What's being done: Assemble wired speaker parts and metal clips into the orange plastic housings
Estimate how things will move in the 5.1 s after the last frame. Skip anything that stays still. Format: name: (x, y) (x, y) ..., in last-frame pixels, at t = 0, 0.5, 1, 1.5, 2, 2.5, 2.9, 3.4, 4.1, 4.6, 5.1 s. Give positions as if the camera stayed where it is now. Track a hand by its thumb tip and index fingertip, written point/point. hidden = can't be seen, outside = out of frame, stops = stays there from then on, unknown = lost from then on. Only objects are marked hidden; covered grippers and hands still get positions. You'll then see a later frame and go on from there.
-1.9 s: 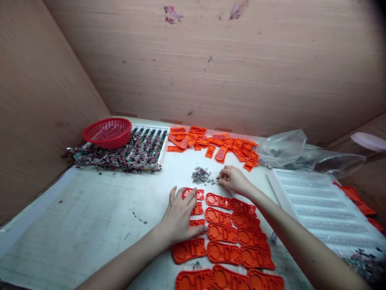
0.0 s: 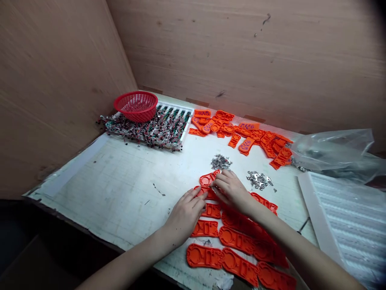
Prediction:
small metal clip: hidden hidden hidden hidden hidden hidden (216, 223) (218, 223) (212, 225) (210, 203) (209, 204)
left hand: (201, 208)/(210, 203) (200, 207)/(209, 200) (200, 207)/(210, 198) (199, 207)/(211, 199) (198, 207)/(212, 196) (202, 207)/(208, 206) (214, 219)/(215, 223) (214, 226)/(210, 223) (212, 229)/(204, 223) (222, 254)/(214, 214) (222, 256)/(214, 214)
right hand: (214, 187)/(214, 191) (211, 189)/(211, 195) (211, 185)/(212, 191) (216, 193)/(210, 190) (216, 190)/(211, 190) (218, 194)/(215, 194) (227, 227)/(223, 222) (227, 230)/(224, 233) (218, 226)/(220, 234) (212, 202)/(214, 206) (212, 203)/(213, 209)

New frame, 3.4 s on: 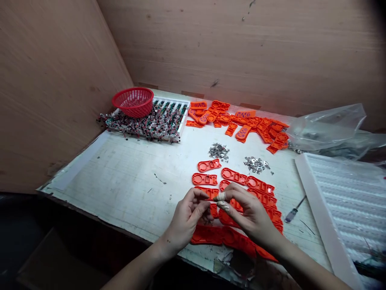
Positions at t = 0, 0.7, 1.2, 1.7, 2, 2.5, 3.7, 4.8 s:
small metal clip: (214, 201) (209, 203) (208, 187) (208, 189) (209, 190) hidden hidden hidden
small metal clip: hidden hidden hidden hidden hidden (226, 159) (214, 201) (205, 206)
left hand: (210, 202)/(207, 202) (209, 206)/(201, 203) (221, 230)/(212, 196) (220, 232)/(212, 196) (220, 234)/(212, 197) (224, 233)/(216, 196) (216, 238)/(210, 213) (219, 258)/(211, 215)
right hand: (222, 205)/(219, 208) (214, 203)/(216, 210) (210, 186)/(212, 190) (210, 188)/(211, 192) (209, 188)/(215, 185) (230, 160)/(229, 162) (218, 201)/(216, 205) (207, 201)/(212, 206)

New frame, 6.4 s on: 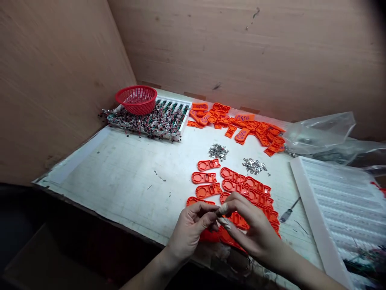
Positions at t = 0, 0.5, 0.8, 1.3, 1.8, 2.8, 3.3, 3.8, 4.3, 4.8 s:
small metal clip: (218, 214) (217, 228) (215, 219) (207, 222) (206, 223) hidden hidden hidden hidden hidden
small metal clip: hidden hidden hidden hidden hidden hidden (227, 148) (232, 145) (236, 152) (240, 165)
orange plastic housing: (209, 234) (207, 233) (206, 233) (204, 232) (204, 233) (199, 216) stops
left hand: (218, 212)/(220, 209) (216, 226)/(224, 240) (214, 218)/(215, 231) (197, 243)/(204, 232) (198, 239)/(203, 228) (197, 216)/(208, 203) (212, 188)/(214, 177) (229, 150)/(228, 149) (237, 158)/(236, 155) (247, 201)/(242, 176)
right hand: (226, 216)/(222, 215) (223, 224)/(223, 228) (222, 215)/(218, 218) (212, 224)/(210, 226) (213, 231)/(205, 227) (242, 163)/(242, 163) (232, 150)/(229, 150) (238, 147)/(234, 147) (239, 151)/(242, 155) (242, 167)/(240, 169)

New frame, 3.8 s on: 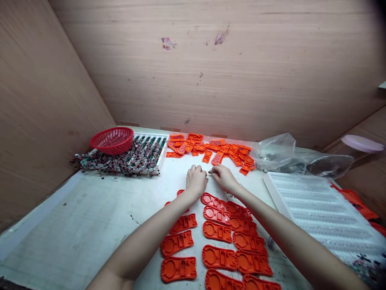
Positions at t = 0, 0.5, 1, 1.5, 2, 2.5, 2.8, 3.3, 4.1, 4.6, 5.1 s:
small metal clip: (209, 172) (213, 180) (219, 194) (218, 195) (217, 195) hidden hidden hidden hidden hidden hidden
small metal clip: hidden hidden hidden hidden hidden (203, 183) (214, 185) (222, 207) stops
left hand: (207, 178)/(207, 178) (213, 187)/(212, 184) (229, 236)/(222, 206) (228, 236)/(222, 205) (228, 238)/(221, 206) (231, 245)/(223, 207) (230, 243)/(223, 205) (228, 260)/(222, 222) stops
right hand: (215, 174)/(212, 175) (215, 179)/(219, 183) (221, 195)/(220, 197) (220, 194)/(219, 197) (218, 195)/(220, 198) (205, 186)/(206, 190) (217, 185)/(216, 189) (226, 209)/(226, 213) (224, 211)/(223, 214) stops

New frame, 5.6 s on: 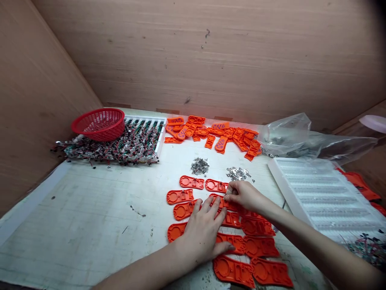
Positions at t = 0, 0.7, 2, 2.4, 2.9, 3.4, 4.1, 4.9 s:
small metal clip: hidden (206, 174) (231, 211) (231, 211) (230, 214) (228, 210) hidden hidden
small metal clip: hidden hidden hidden hidden hidden hidden (218, 184) (235, 229)
left hand: (236, 251)/(228, 208) (234, 237)/(227, 206) (238, 260)/(231, 222) (237, 262)/(230, 221) (236, 261)/(231, 221) (238, 268)/(231, 222) (221, 210)/(223, 190) (228, 248)/(225, 238)
right hand: (227, 196)/(231, 199) (213, 177)/(210, 179) (236, 213)/(231, 213) (235, 214)/(230, 216) (232, 211)/(232, 214) (230, 212)/(238, 207) (217, 185)/(221, 189) (240, 230)/(237, 234)

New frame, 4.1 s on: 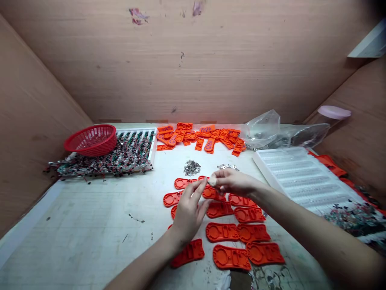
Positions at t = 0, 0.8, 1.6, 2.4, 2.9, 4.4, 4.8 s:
small metal clip: (208, 180) (228, 219) (225, 222) (225, 223) (224, 222) hidden hidden
left hand: (211, 202)/(212, 184) (224, 238)/(220, 230) (220, 238)/(217, 225) (219, 236)/(217, 227) (219, 235)/(218, 226) (222, 233)/(221, 222) (187, 186)/(186, 182)
right hand: (207, 181)/(211, 185) (232, 219)/(230, 223) (228, 223)/(228, 227) (229, 226)/(227, 228) (228, 222)/(230, 227) (199, 171)/(199, 169) (193, 167)/(188, 164)

